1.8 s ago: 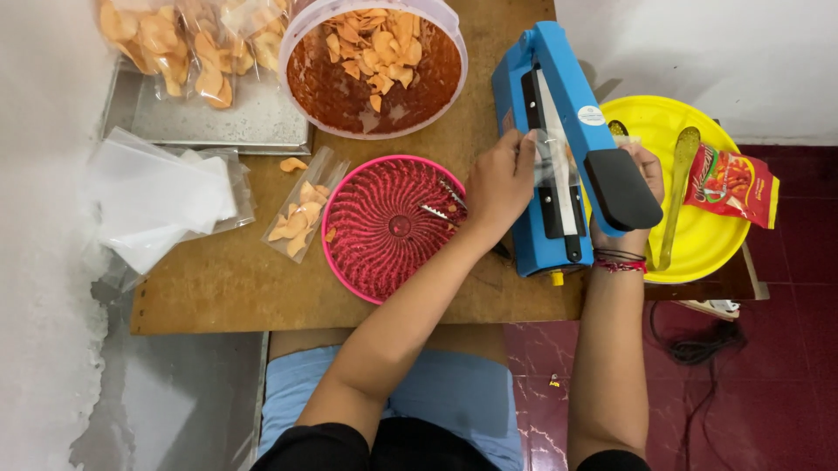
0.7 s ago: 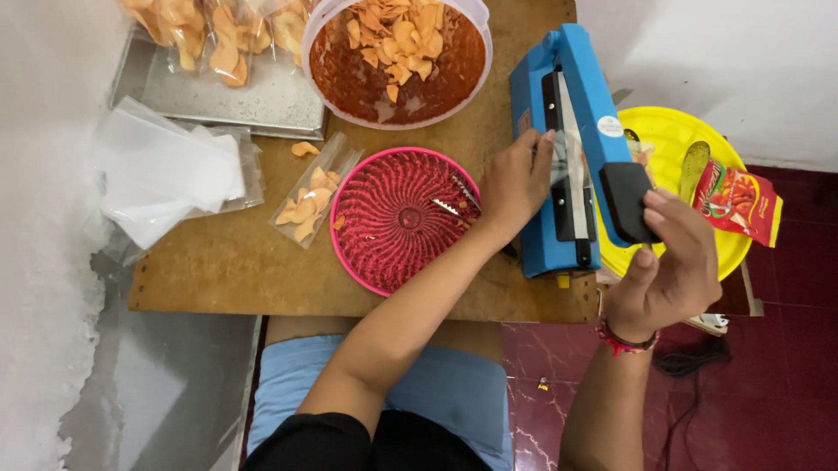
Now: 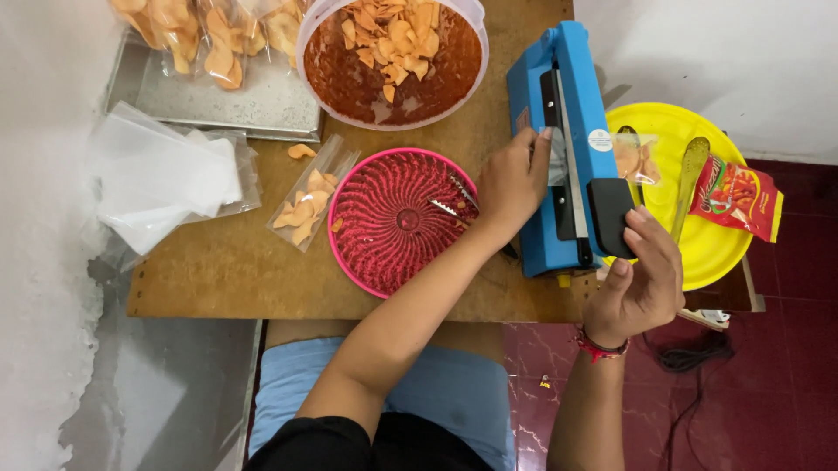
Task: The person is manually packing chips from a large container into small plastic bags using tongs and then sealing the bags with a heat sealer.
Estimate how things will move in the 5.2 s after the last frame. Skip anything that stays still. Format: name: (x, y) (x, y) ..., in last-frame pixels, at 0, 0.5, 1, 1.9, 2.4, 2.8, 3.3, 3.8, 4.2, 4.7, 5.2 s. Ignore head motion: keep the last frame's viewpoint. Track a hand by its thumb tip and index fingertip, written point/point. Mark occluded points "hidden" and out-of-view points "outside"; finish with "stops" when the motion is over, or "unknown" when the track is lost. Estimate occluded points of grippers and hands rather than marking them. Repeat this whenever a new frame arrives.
small clear bag of chips: (626, 158) (624, 162) (620, 161) (620, 162) (620, 162) (621, 161) (622, 164) (589, 157) (588, 164) (590, 189) (594, 286)
left hand: (548, 133)/(543, 160) (550, 131)/(545, 161) (546, 130)/(539, 171) (545, 146)/(547, 168) (543, 145)/(547, 168) (544, 146)/(550, 169) (544, 145)/(548, 167) (555, 143)/(560, 163) (561, 141)/(567, 162) (564, 161)/(568, 185) (522, 268)/(514, 274)
right hand: (627, 263)/(630, 234) (615, 266)/(620, 233) (604, 267)/(609, 238) (615, 271)/(607, 241) (616, 271)/(606, 243) (616, 267)/(606, 242) (609, 265)/(623, 236) (662, 174)/(674, 159) (659, 167)/(662, 156) (652, 203)/(664, 191) (641, 304)/(675, 279)

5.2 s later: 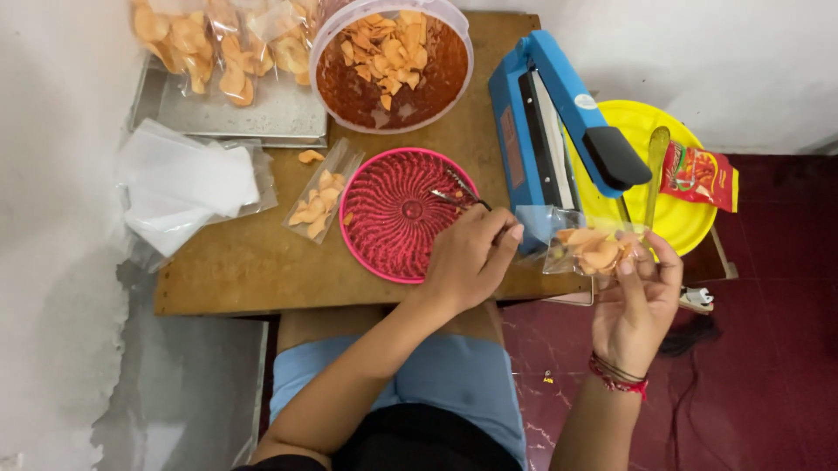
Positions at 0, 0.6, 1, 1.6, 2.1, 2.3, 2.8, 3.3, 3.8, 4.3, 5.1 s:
small clear bag of chips: (584, 246) (511, 273) (494, 273) (495, 275) (492, 275) (494, 273) (497, 271) (498, 271) (487, 255) (423, 249) (250, 51)
left hand: (522, 229)/(514, 240) (456, 256)/(452, 243) (443, 259)/(439, 248) (444, 255)/(446, 249) (452, 273)/(437, 229) (452, 265)/(449, 255) (445, 250)/(447, 240) (438, 243)/(444, 238) (424, 263)/(369, 206) (392, 232)/(393, 220) (243, 36)/outside
right hand: (626, 261)/(653, 237) (553, 284)/(592, 247) (540, 285)/(581, 250) (535, 288)/(579, 253) (536, 288)/(580, 257) (535, 287)/(580, 256) (535, 284)/(581, 253) (535, 284)/(579, 254) (519, 280)/(560, 249) (443, 270)/(475, 248) (447, 274)/(467, 259)

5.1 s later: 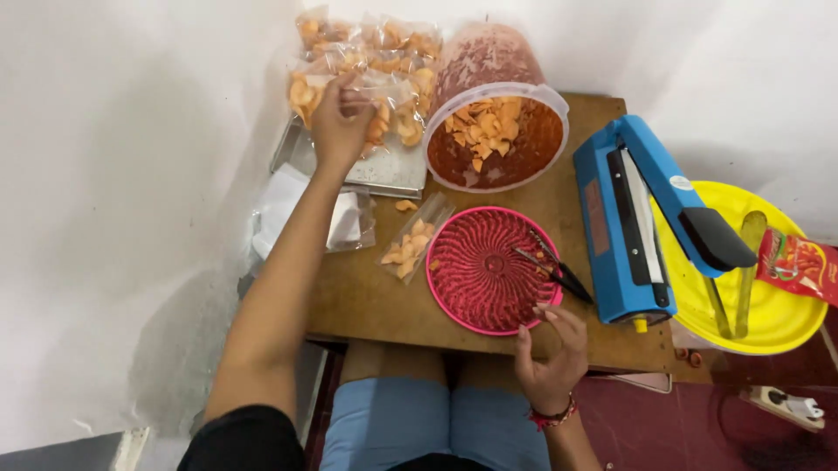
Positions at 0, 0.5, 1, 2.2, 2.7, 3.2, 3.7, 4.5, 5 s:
small clear bag of chips: (412, 243) (412, 243) (423, 239) (522, 290) (547, 314) (535, 324) (529, 343) (528, 372) (518, 340)
left hand: (372, 104)/(356, 75) (397, 129)/(383, 125) (427, 232)/(412, 208) (535, 286)/(525, 245) (560, 327)/(563, 286) (550, 307)/(557, 286) (532, 304)/(542, 296) (503, 311)/(529, 311) (520, 305)/(520, 272)
right hand: (525, 325)/(548, 312) (612, 337)/(619, 341) (637, 324)/(652, 326) (604, 316)/(603, 294) (572, 301)/(568, 297) (566, 303)/(560, 302) (559, 308)/(560, 306) (558, 318)/(548, 312) (550, 305)/(555, 288)

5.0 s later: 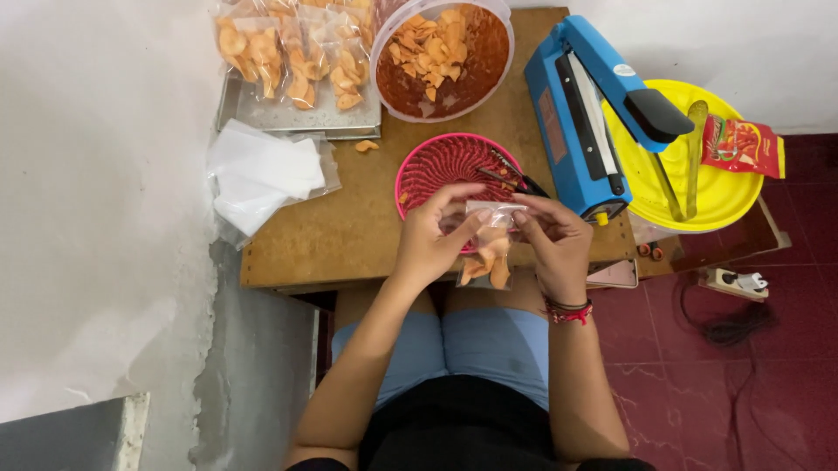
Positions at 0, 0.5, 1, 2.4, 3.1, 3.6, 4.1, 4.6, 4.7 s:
small clear bag of chips: (490, 247) (499, 226) (501, 172) (552, 119) (551, 123) stops
left hand: (487, 215)/(483, 184) (511, 245)/(494, 213) (499, 180)/(494, 167) (568, 111)/(543, 121) (560, 117)/(544, 124) (558, 121)/(545, 126) stops
right hand: (515, 211)/(518, 194) (546, 202)/(540, 187) (604, 190)/(618, 171) (633, 185)/(644, 165) (639, 193)/(629, 184) (641, 195)/(628, 186) (640, 200)/(626, 187) (642, 198)/(626, 187) (644, 193)/(629, 184)

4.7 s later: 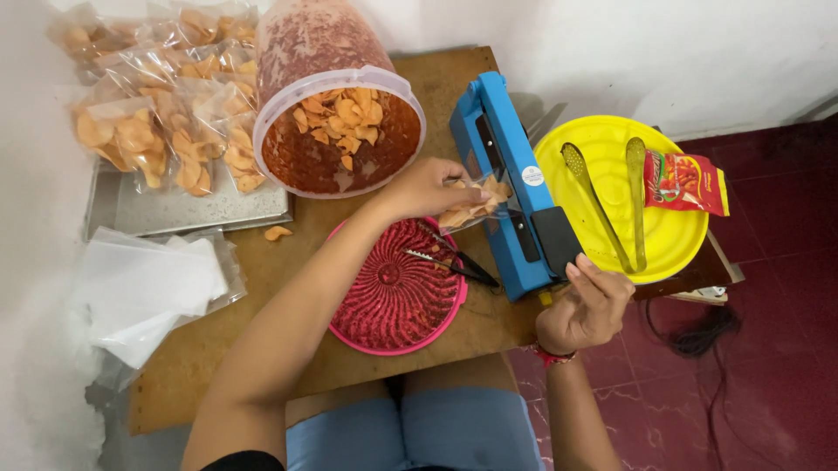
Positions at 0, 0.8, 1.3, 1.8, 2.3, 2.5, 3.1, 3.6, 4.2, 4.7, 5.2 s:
small clear bag of chips: (478, 203) (484, 200) (490, 199) (491, 201) (494, 212) (496, 230) (482, 332) (430, 388) (399, 422) (253, 265) (129, 146)
left hand: (485, 201)/(472, 199) (491, 197)/(473, 198) (496, 193)/(477, 192) (496, 194)/(477, 200) (499, 206)/(481, 213) (504, 227)/(482, 228) (475, 358)/(465, 326) (433, 408)/(423, 372) (405, 432)/(397, 401) (264, 278)/(251, 270) (129, 166)/(128, 169)
right hand: (584, 277)/(566, 267) (630, 201)/(636, 179) (593, 161)/(594, 147) (576, 163)/(574, 154) (561, 171)/(558, 167) (564, 192)/(560, 189) (547, 312)/(534, 308) (471, 348)/(471, 341) (434, 361)/(430, 362) (431, 330)/(430, 300) (414, 330)/(420, 301)

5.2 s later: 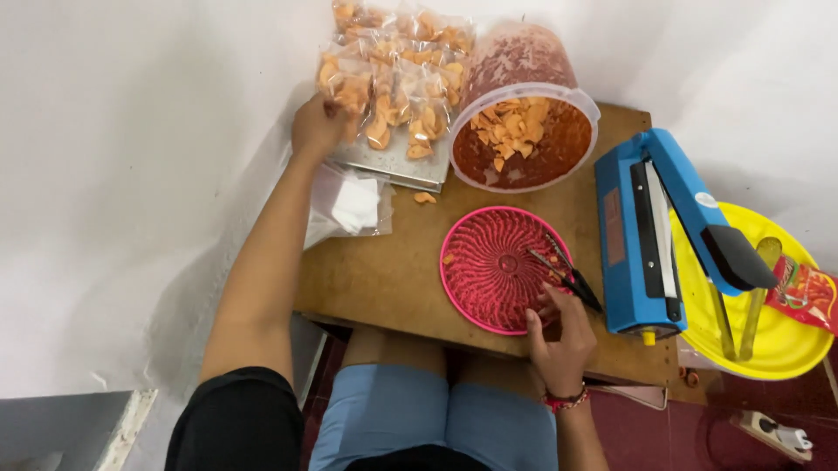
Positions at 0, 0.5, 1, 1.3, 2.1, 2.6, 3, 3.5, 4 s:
small clear bag of chips: (382, 114) (382, 114) (382, 114) (382, 114) (382, 114) (388, 117) (403, 93) stops
small clear bag of chips: (350, 97) (354, 97) (357, 94) (359, 83) stops
left hand: (342, 111)/(338, 114) (348, 140)/(315, 80) (375, 146)/(347, 103) (387, 140)/(365, 99) (368, 127)/(321, 84) (395, 151)/(367, 115) (415, 124)/(383, 98) (428, 150)/(400, 119) (431, 141)/(379, 84)

